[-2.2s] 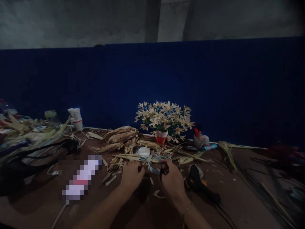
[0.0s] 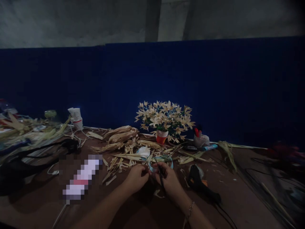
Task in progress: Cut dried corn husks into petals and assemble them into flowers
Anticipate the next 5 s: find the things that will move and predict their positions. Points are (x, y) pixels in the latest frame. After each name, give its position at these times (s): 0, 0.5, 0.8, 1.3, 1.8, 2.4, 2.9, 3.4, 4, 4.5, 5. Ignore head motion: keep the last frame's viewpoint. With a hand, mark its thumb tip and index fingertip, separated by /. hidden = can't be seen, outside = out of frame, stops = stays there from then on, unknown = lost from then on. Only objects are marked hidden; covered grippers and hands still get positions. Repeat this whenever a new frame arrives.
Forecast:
left hand: (148, 173)/(151, 175) (149, 175)/(152, 177) (149, 175)/(151, 177) (149, 172)/(149, 175) (148, 173)/(150, 174) (143, 167)/(143, 169) (146, 181)/(149, 180) (147, 174)/(150, 174) (149, 174)/(152, 174) (150, 172)/(150, 174) (151, 171)/(152, 173)
right hand: (155, 173)/(155, 166) (154, 174)/(154, 166) (154, 175)/(154, 166) (156, 173)/(152, 167) (159, 172)/(156, 162) (160, 170)/(158, 164) (164, 176)/(157, 168) (155, 175)/(154, 167) (156, 174)/(154, 166) (160, 173)/(155, 166) (157, 171)/(155, 164)

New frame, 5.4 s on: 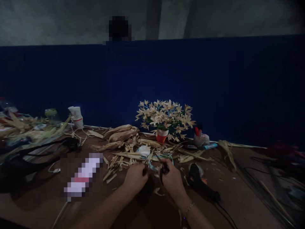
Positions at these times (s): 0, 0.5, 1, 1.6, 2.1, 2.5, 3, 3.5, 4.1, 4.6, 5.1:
black-handled scissors: (162, 167) (159, 171) (161, 169) (155, 168) (164, 167) (156, 169) (164, 165) (155, 170) (163, 167) (157, 173) (154, 170)
small corn husk petal: (151, 168) (151, 169) (151, 170) (149, 165) (150, 166) (150, 167) (150, 168) (150, 169) (152, 167) (149, 163) (148, 163)
left hand: (148, 173)/(148, 175) (151, 183)/(152, 183) (149, 175)/(151, 176) (150, 170)/(151, 174) (147, 170)/(148, 173) (151, 173)/(153, 175) (146, 169)/(147, 172) (149, 169)/(149, 174) (151, 165)/(151, 166) (148, 162)/(148, 163) (148, 163)/(147, 165)
right hand: (162, 169)/(158, 162) (158, 175)/(155, 169) (156, 173)/(155, 166) (159, 173)/(154, 166) (161, 168)/(160, 161) (157, 173)/(153, 165) (162, 169)/(159, 161) (157, 174)/(153, 166) (156, 165)/(159, 161) (151, 177)/(151, 170) (150, 179)/(151, 178)

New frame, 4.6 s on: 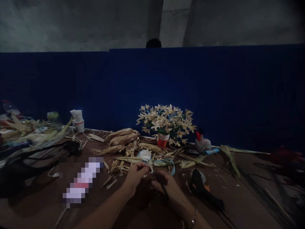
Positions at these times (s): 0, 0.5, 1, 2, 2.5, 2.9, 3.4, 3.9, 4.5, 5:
black-handled scissors: (159, 179) (155, 176) (155, 176) (155, 177) (155, 178) (155, 179) (155, 181) (155, 182) (164, 173) (162, 173)
small corn husk petal: (150, 168) (149, 168) (149, 168) (148, 169) (149, 170) (148, 171) (147, 172) (146, 173) (153, 173) (154, 187)
left hand: (149, 167)/(149, 169) (149, 168)/(148, 170) (149, 168)/(148, 170) (149, 168)/(147, 170) (149, 169)/(146, 171) (149, 170)/(146, 172) (148, 172)/(145, 174) (146, 174)/(144, 174) (152, 172)/(151, 174) (139, 158)/(141, 164)
right hand: (153, 183)/(152, 175) (152, 186)/(152, 184) (152, 184)/(153, 186) (151, 186)/(153, 186) (151, 186)/(154, 187) (151, 186)/(154, 189) (151, 188)/(154, 190) (151, 190)/(154, 192) (156, 176)/(158, 169) (159, 176)/(158, 170)

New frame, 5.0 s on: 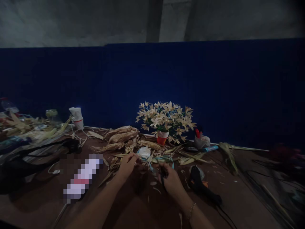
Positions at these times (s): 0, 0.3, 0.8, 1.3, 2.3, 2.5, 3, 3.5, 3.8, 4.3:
black-handled scissors: (161, 170) (164, 168) (165, 168) (167, 169) (170, 167) (166, 168) (162, 168) (155, 173) (154, 173) (161, 167)
long tapered corn husk: (132, 157) (133, 157) (134, 158) (147, 166) (147, 162) (144, 159) (138, 154) (139, 162) stops
left hand: (138, 155)/(140, 161) (133, 153)/(135, 152) (127, 159)/(133, 154) (141, 165)/(148, 165) (143, 158)/(145, 157) (141, 157)/(142, 154) (138, 154)/(138, 152) (145, 160)/(146, 158) (143, 157)/(143, 156) (144, 158)/(144, 156)
right hand: (158, 172)/(157, 166) (160, 170)/(159, 164) (161, 169)/(160, 165) (161, 169)/(159, 166) (160, 165)/(163, 161) (159, 165)/(159, 162) (155, 170)/(155, 168) (149, 175)/(149, 174) (147, 173)/(149, 177) (155, 167)/(155, 166)

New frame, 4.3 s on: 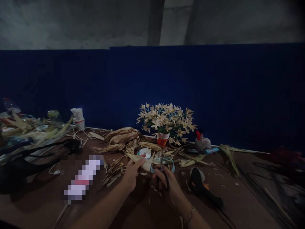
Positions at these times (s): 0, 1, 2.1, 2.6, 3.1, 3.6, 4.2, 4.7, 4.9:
black-handled scissors: (162, 169) (165, 169) (154, 174) (154, 174) (154, 174) (154, 175) (154, 177) stops
long tapered corn husk: (140, 161) (148, 161) (140, 157) (140, 157) (140, 157) (141, 156) (141, 158) stops
left hand: (145, 160)/(145, 158) (153, 168)/(153, 164) (145, 160)/(145, 158) (145, 160)/(145, 158) (145, 159)/(145, 158) (144, 159)/(146, 157) (144, 160)/(147, 157) (144, 162)/(147, 161) (144, 162)/(146, 162)
right hand: (156, 168)/(155, 168) (158, 170)/(160, 164) (150, 178)/(149, 181) (149, 178)/(149, 183) (148, 179)/(150, 184) (149, 180)/(151, 185) (150, 183)/(153, 189) (150, 186)/(153, 190) (151, 186)/(153, 189)

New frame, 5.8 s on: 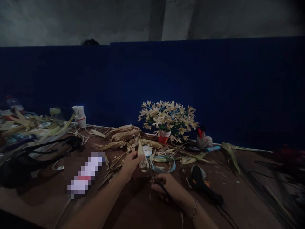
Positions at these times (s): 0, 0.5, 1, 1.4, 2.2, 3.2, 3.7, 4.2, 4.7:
long tapered corn husk: (142, 154) (141, 154) (140, 154) (139, 153) (137, 155) (135, 152) (138, 154) stops
left hand: (144, 156)/(144, 156) (144, 156)/(144, 156) (142, 155)/(143, 157) (142, 154)/(141, 157) (141, 155)/(141, 158) (139, 152)/(138, 154) unknown

